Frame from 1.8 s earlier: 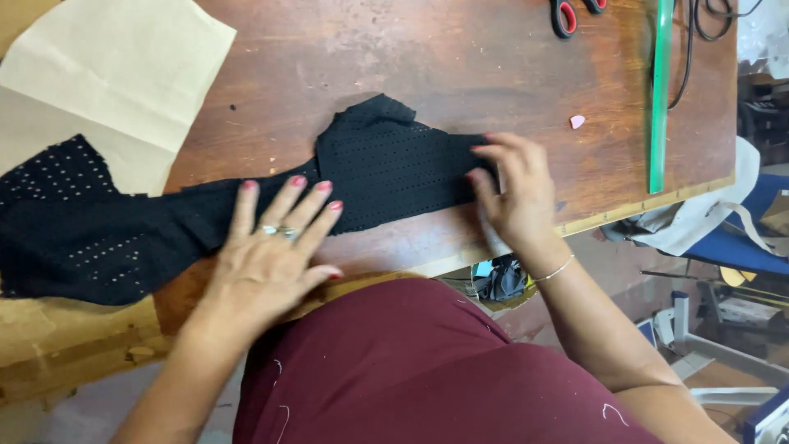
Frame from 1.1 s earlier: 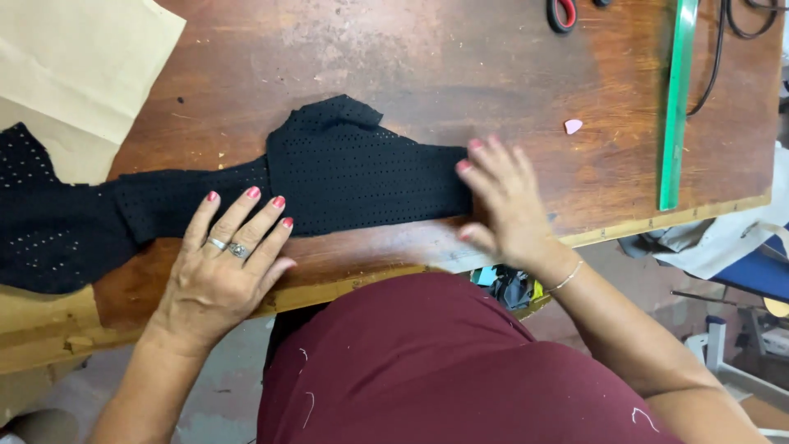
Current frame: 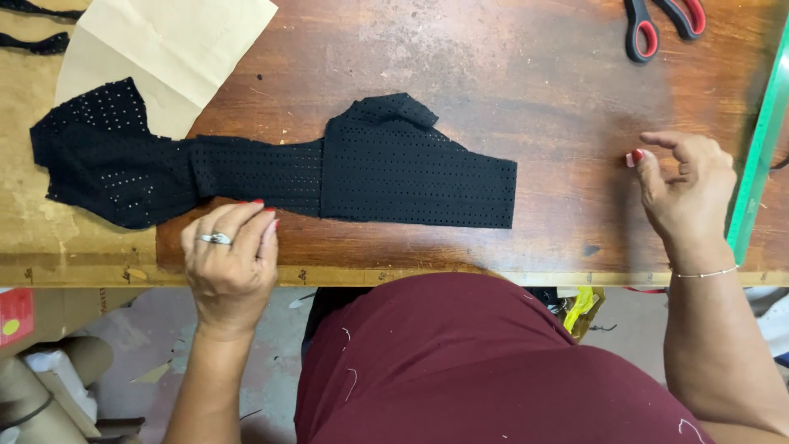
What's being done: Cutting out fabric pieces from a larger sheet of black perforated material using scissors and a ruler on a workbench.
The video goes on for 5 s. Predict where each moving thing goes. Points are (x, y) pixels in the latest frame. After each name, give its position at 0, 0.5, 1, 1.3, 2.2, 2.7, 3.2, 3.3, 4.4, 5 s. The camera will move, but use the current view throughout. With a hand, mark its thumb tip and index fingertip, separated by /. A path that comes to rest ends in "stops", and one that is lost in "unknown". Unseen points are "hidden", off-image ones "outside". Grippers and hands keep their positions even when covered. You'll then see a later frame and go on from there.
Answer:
black perforated fabric piece: (401, 173) (401, 173) (401, 173) (401, 173) (375, 175) (376, 168) (389, 153) stops
black perforated fabric offcut: (148, 173) (148, 173) (148, 173) (148, 173) (133, 163) (97, 144) (66, 155) (70, 157) (117, 162) (117, 162)
green plastic ruler: (767, 130) (767, 130) (767, 130) (767, 130) (767, 130) (767, 130) (767, 130) (767, 130) (776, 103) (516, 176)
beige paper pattern: (166, 52) (166, 52) (166, 52) (166, 52) (166, 52) (195, 38) (117, 36) stops
left hand: (268, 214)/(271, 213) (304, 219)/(307, 218) (307, 217)/(312, 216) (306, 216)/(311, 214) (168, 204)/(131, 177) (231, 168)/(210, 117) (235, 184)/(215, 155) (263, 201)/(258, 184) (259, 188)/(257, 176) (277, 208)/(279, 190)
right hand: (642, 153)/(646, 141) (754, 156)/(763, 143) (735, 148)/(740, 138) (679, 125)/(685, 111) (380, 195)/(375, 131) (386, 190)/(389, 123) (479, 72)/(493, 24) (547, 28)/outside (738, 151)/(780, 146) (635, 210)/(647, 190)

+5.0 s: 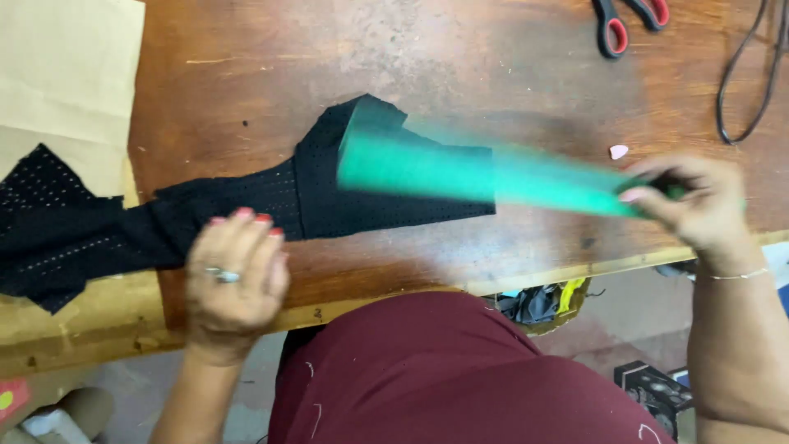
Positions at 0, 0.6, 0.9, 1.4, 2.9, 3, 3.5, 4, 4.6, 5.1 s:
green plastic ruler: (505, 179) (481, 177) (675, 222) (585, 230) (492, 216) (489, 213) (485, 210) (506, 205) (721, 94) (704, 82)
left hand: (278, 254)/(277, 236) (312, 258)/(303, 237) (316, 263)/(311, 253) (375, 308)/(381, 295) (337, 258)/(334, 244) (338, 256)/(335, 241) (336, 253)/(332, 240) (339, 263)/(325, 243) (316, 248)/(318, 239) (306, 240)/(302, 229)
right hand: (622, 198)/(631, 178) (590, 188)/(589, 165) (758, 194)/(781, 167) (548, 250)/(560, 243) (581, 209)/(596, 219) (579, 207)/(579, 219) (531, 220)/(543, 213) (533, 208)/(534, 200) (747, 135)/(761, 118) (721, 124)/(732, 109)

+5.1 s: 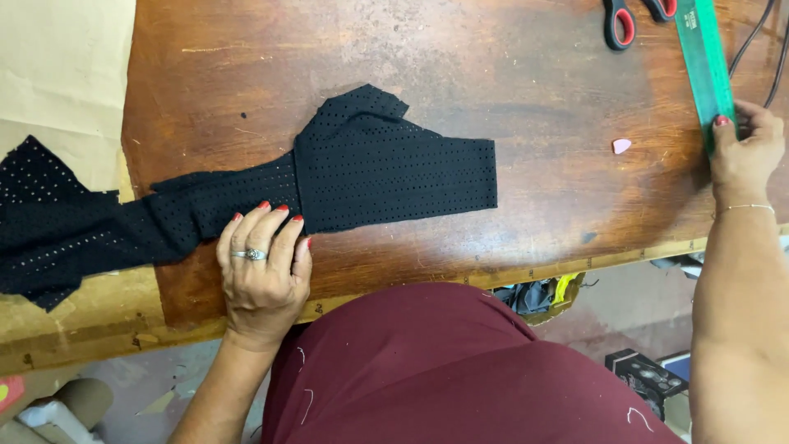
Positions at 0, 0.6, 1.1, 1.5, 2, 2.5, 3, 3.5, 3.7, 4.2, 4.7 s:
black perforated fabric piece: (380, 168) (380, 168) (380, 168) (380, 168) (380, 168) (380, 168) (381, 168) (374, 161) (372, 161) (376, 159) (370, 151)
black perforated fabric offcut: (99, 234) (99, 234) (99, 234) (99, 234) (99, 234) (99, 234) (91, 235) (98, 221) (96, 219) (89, 216) (78, 210)
green plastic ruler: (708, 74) (715, 174) stops
black and red scissors: (634, 12) (634, 12) outside (641, 26) (719, 91) (534, 280) (365, 342) (328, 302) (335, 298) (333, 292) (318, 264)
left hand: (303, 233)/(299, 222) (302, 235)/(299, 223) (303, 239)/(304, 226) (300, 233)/(301, 227) (307, 231)/(302, 223) (308, 241)/(314, 228) (285, 223)/(289, 227) (275, 225)/(286, 228) (272, 222)/(284, 229) (271, 218)/(282, 228) (271, 205)/(259, 231)
right hand: (722, 117)/(734, 103) (641, 34)/outside (623, 18)/outside (630, 56)/(637, 27) (698, 163)/(666, 125) (537, 329)/(520, 296) (349, 382)/(363, 370) (300, 334)/(318, 328) (303, 334)/(324, 331) (297, 327)/(322, 324) (291, 297)/(312, 302)

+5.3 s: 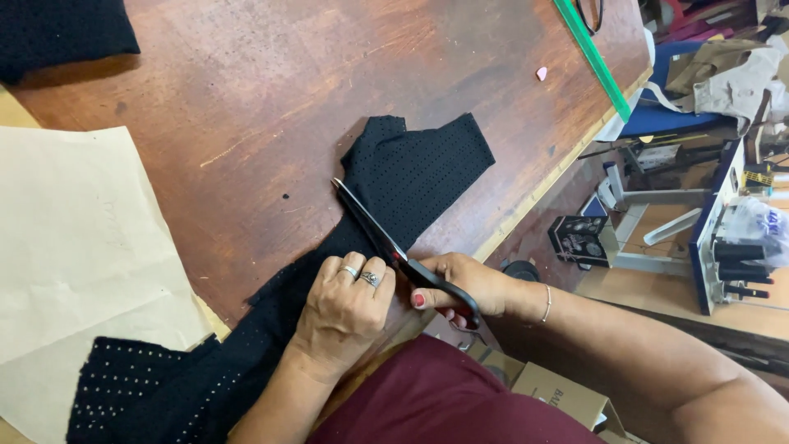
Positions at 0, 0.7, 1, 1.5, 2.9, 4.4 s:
black perforated fabric piece: (409, 173) (416, 176) (416, 176) (419, 188) (452, 120) (446, 121)
black perforated fabric offcut: (222, 370) (231, 367) (232, 385) (273, 361) stops
black and red scissors: (404, 261) (465, 316) (551, 294) (595, 146) (582, 219) (593, 167)
left hand: (367, 264)/(376, 287) (378, 280)/(375, 285) (322, 250)/(324, 250) (408, 265)/(414, 254) (519, 172)/(521, 176) (514, 173)/(515, 178)
right hand: (409, 300)/(418, 299) (437, 350)/(435, 328) (494, 315)/(494, 297) (512, 172)/(523, 136) (541, 283)/(523, 278) (536, 230)/(529, 231)

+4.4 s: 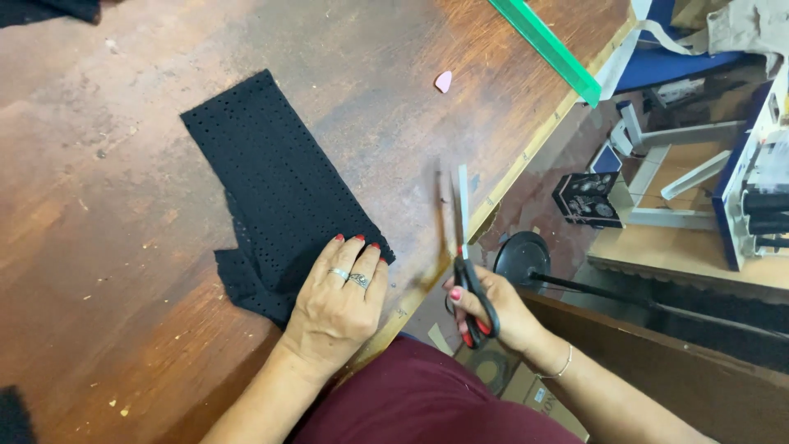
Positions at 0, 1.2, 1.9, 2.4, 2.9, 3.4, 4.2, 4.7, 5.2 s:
black perforated fabric piece: (281, 191) (220, 304) (217, 325) (220, 317) (218, 306) (212, 329) (227, 334) (227, 335) (251, 328)
black and red scissors: (465, 265) (367, 28) stops
left hand: (371, 263)/(381, 263) outside (172, 420)/(175, 428) (152, 375)/(149, 377) (145, 377)/(145, 375) (217, 436)/(217, 426) outside outside (208, 402)/(215, 387)
right hand: (447, 297)/(448, 290) (346, 228)/(362, 211) (305, 315)/(299, 294) (310, 333)/(305, 303) (303, 294)/(303, 283) (306, 289)/(300, 276) (440, 174)/(420, 166) (390, 229)/(376, 217) (294, 244)/(283, 233)

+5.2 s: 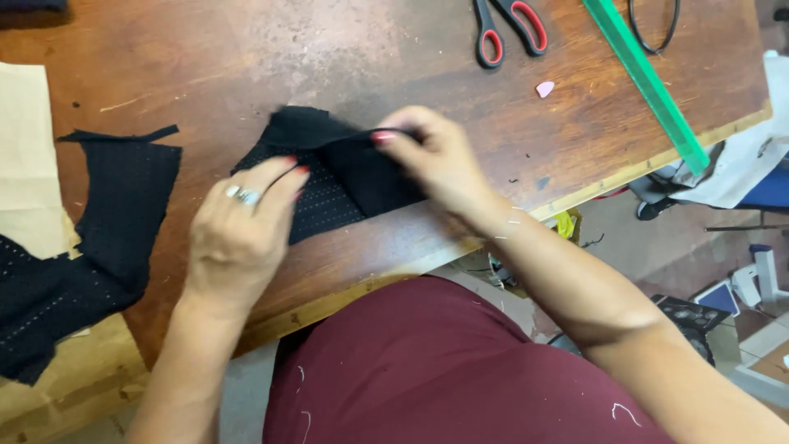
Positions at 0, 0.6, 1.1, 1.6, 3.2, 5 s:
black perforated fabric piece: (333, 179) (366, 182) (355, 190) (377, 176) (361, 180) (323, 219)
black and red scissors: (502, 19) (502, 19) (502, 19) (502, 19) (502, 19) outside
left hand: (294, 187)/(301, 180) (235, 232)/(254, 224) unknown
right hand: (386, 136)/(383, 126) (556, 152)/(557, 153) (578, 143)/(578, 142) (556, 148)/(567, 133) (571, 134)/(573, 133) (471, 31)/outside

